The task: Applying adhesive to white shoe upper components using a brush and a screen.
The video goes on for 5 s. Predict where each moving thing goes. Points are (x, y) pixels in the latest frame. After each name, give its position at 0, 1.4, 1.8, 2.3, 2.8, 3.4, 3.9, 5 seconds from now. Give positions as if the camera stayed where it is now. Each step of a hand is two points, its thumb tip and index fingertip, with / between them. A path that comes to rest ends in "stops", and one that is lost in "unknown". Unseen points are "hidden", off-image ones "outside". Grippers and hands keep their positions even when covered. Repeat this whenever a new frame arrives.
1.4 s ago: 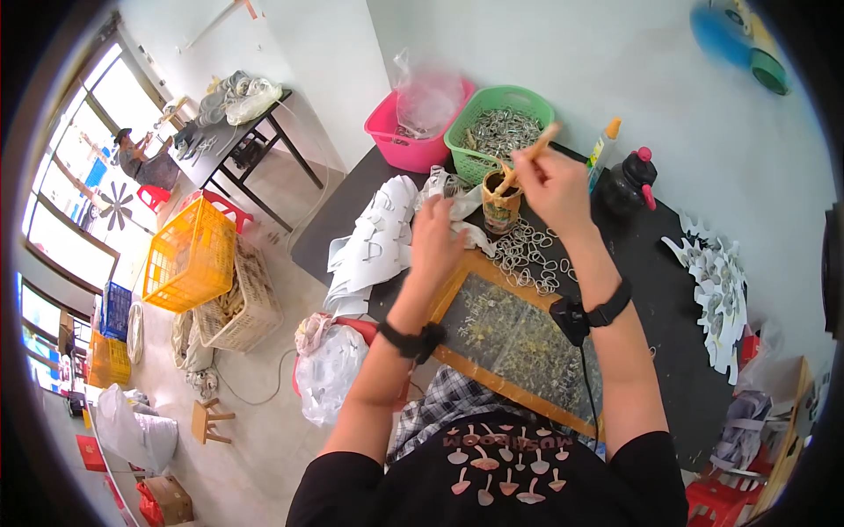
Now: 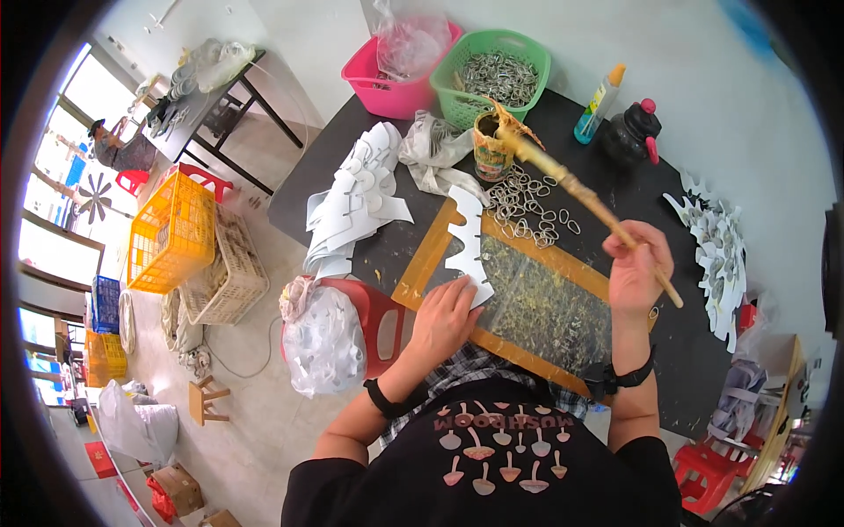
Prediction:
long wooden glue brush: (591, 204) (521, 298) (526, 314) (573, 275) (556, 245) (560, 256) (564, 260) (549, 237)
white notched shoe upper piece: (471, 244) (472, 248) (471, 248) (472, 246) (471, 245) (472, 245) (472, 244) (465, 261)
left hand: (477, 310)/(472, 289) (472, 312)/(468, 282) (469, 311)/(466, 288) (464, 313)/(467, 293) (462, 315)/(468, 302) (460, 314)/(463, 307) (459, 311)/(459, 308) (454, 325)/(453, 323)
right hand: (641, 246)/(630, 225) (528, 312)/(524, 300) (536, 336)/(530, 320) (582, 275)/(578, 267) (581, 233)/(572, 238) (575, 237)/(566, 244) (589, 240)/(579, 248) (573, 218)/(560, 224)

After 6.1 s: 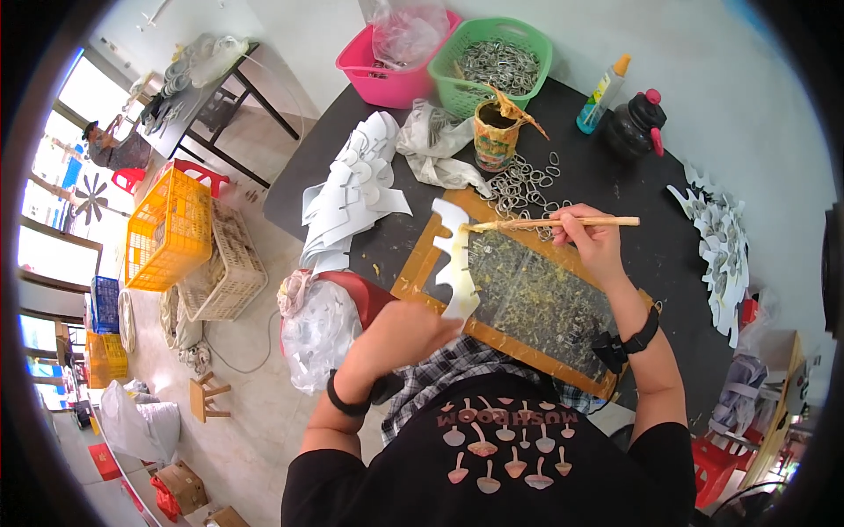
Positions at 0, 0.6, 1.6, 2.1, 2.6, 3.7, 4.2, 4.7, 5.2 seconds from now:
long wooden glue brush: (551, 223) (543, 232) (584, 155) (563, 110) (581, 215) (542, 237) (548, 246) (561, 273) (593, 314)
white notched shoe upper piece: (459, 260) (448, 266) (458, 277) (459, 277) (458, 276) (456, 275) (452, 275) (452, 272) (481, 265)
left hand: (455, 341)/(447, 337) (456, 336)/(456, 326) (436, 249)/(426, 222) (443, 250)/(427, 223) (445, 254)/(424, 217) (429, 250)/(427, 219) (431, 226)/(437, 203) (440, 214)/(446, 206) (485, 205)/(498, 199)
right hand: (564, 214)/(553, 216) (560, 219)/(548, 221) (581, 150)/(582, 151) (552, 102)/(557, 114) (624, 202)/(613, 199) (547, 246)/(542, 236) (557, 255)/(552, 246) (580, 272)/(570, 264) (617, 311)/(607, 307)

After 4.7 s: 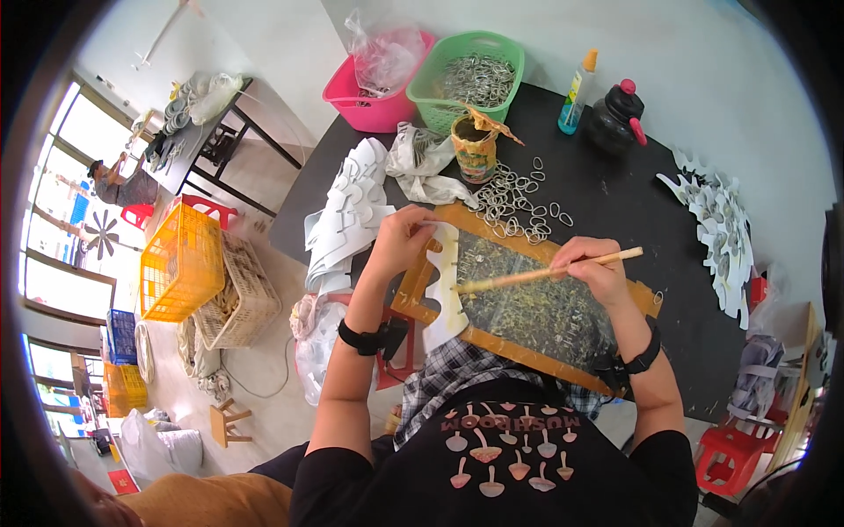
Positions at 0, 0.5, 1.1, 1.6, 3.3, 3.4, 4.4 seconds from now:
long wooden glue brush: (549, 273) (585, 310) (718, 313) (698, 316) (695, 295) (690, 290) (682, 292)
white notched shoe upper piece: (448, 283) (474, 274) (649, 281) (638, 266) (651, 274) (649, 271) (641, 266)
left hand: (431, 229)/(437, 221) (473, 217)/(485, 209) (640, 229)/(645, 224) (596, 236)/(597, 224) (622, 229)/(629, 227) (625, 232)/(635, 228) (549, 213)/(561, 207)
right hand: (568, 270)/(556, 264) (609, 304)/(600, 302) (734, 363)/(735, 338) (693, 334)/(692, 323) (673, 326)/(683, 318) (670, 323)/(678, 313) (669, 321)/(671, 315)

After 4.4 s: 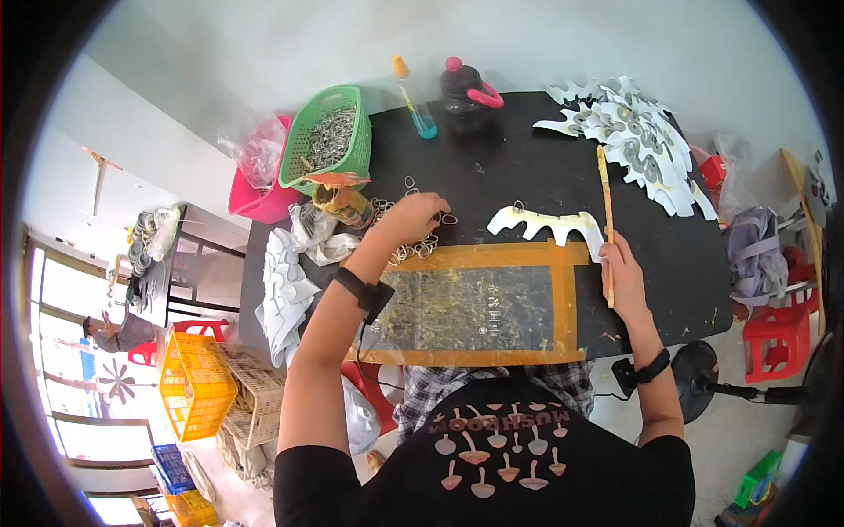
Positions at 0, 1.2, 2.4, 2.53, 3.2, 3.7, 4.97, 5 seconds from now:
long wooden glue brush: (608, 224) (609, 227) (607, 228) (607, 228) (610, 227) (613, 229) (622, 234) (622, 234)
oval metal ring: (438, 216) (544, 210) stops
left hand: (438, 220)/(447, 209) (541, 201)/(541, 188) (539, 206)/(545, 197) (539, 205)/(546, 197) (446, 150)/(440, 138) (273, 191)/(270, 194) (286, 188)/(291, 179) (280, 187)/(284, 178)

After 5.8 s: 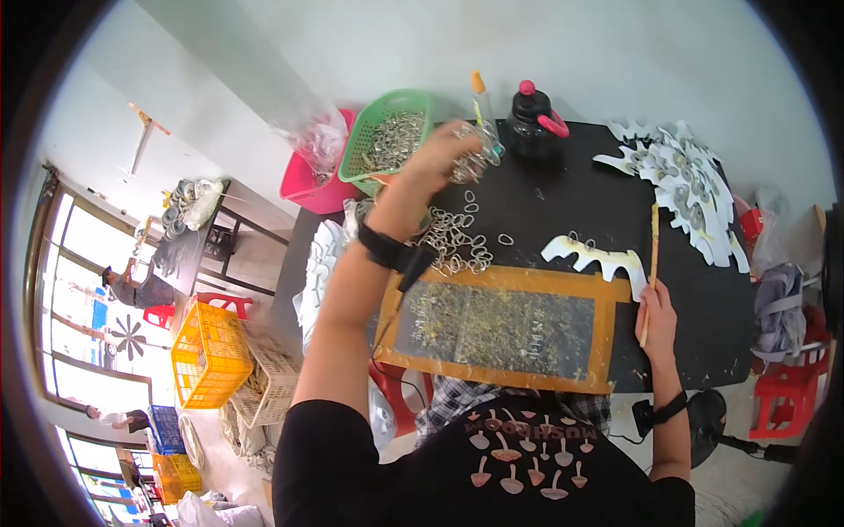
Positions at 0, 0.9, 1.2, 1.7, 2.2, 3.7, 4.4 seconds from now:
long wooden glue brush: (653, 274) (651, 272) (649, 273) (656, 288) (668, 296) stops
white notched shoe upper piece: (599, 256) (599, 256) (598, 256) (611, 271) (615, 281) (629, 284) (628, 286)
handful of metal rings: (472, 154) (527, 207) stops
left hand: (478, 144)/(476, 136) (512, 201)/(514, 199) (506, 205)/(509, 201) (497, 209)/(502, 199) (521, 210)/(527, 208) (628, 264)/(633, 252) (628, 266)/(638, 254)
right hand: (648, 302)/(645, 290) (645, 301)/(644, 292) (640, 303)/(642, 291) (653, 315)/(654, 303) (664, 321)/(665, 308) (660, 332)/(663, 320) (658, 333)/(661, 322)

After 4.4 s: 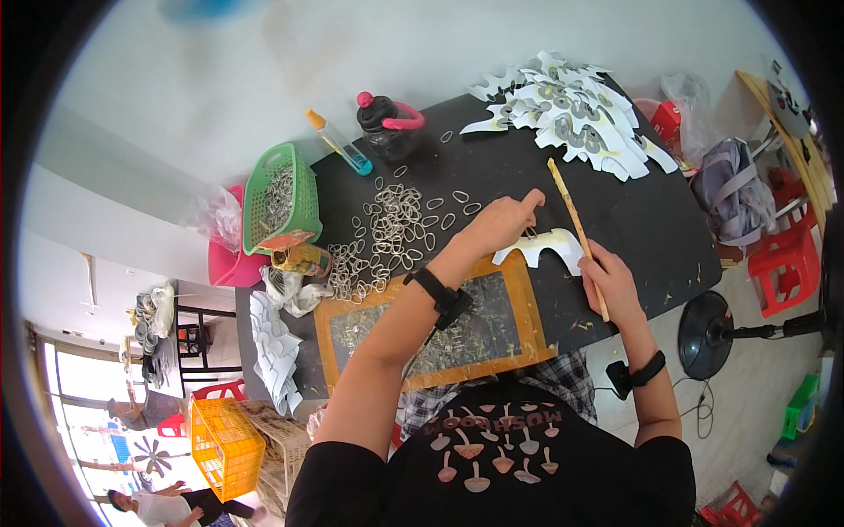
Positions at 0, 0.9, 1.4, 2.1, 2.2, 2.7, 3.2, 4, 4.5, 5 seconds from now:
long wooden glue brush: (582, 237) (534, 205) (525, 212) (574, 209) (571, 209) (562, 212) (529, 206) (252, 248) (262, 240) (354, 235)
white notched shoe upper piece: (537, 242) (521, 248) (501, 244) (532, 248) (532, 249) (530, 248) (491, 252) hidden hidden (514, 277)
white notched shoe upper piece: hidden hidden hidden hidden hidden hidden hidden hidden (261, 374) (273, 329)
oval metal ring: (472, 208) (472, 208) (476, 205) (549, 230) (550, 230) (540, 229) stops
left hand: (531, 222)/(536, 206) (527, 225)/(531, 206) (475, 206)/(481, 189) (546, 223)/(549, 215) (548, 224)/(551, 216) (533, 197)/(533, 196) (422, 229)/(446, 205) (276, 376)/(259, 373) (268, 372)/(256, 370) (295, 345)/(283, 344)
right hand: (591, 275)/(586, 264) (548, 258)/(537, 237) (536, 258)/(529, 239) (576, 252)/(570, 231) (574, 252)/(567, 233) (568, 255)/(560, 234) (531, 262)/(536, 252) (242, 255)/(251, 254) (252, 247)/(265, 243) (365, 185)/(365, 207)

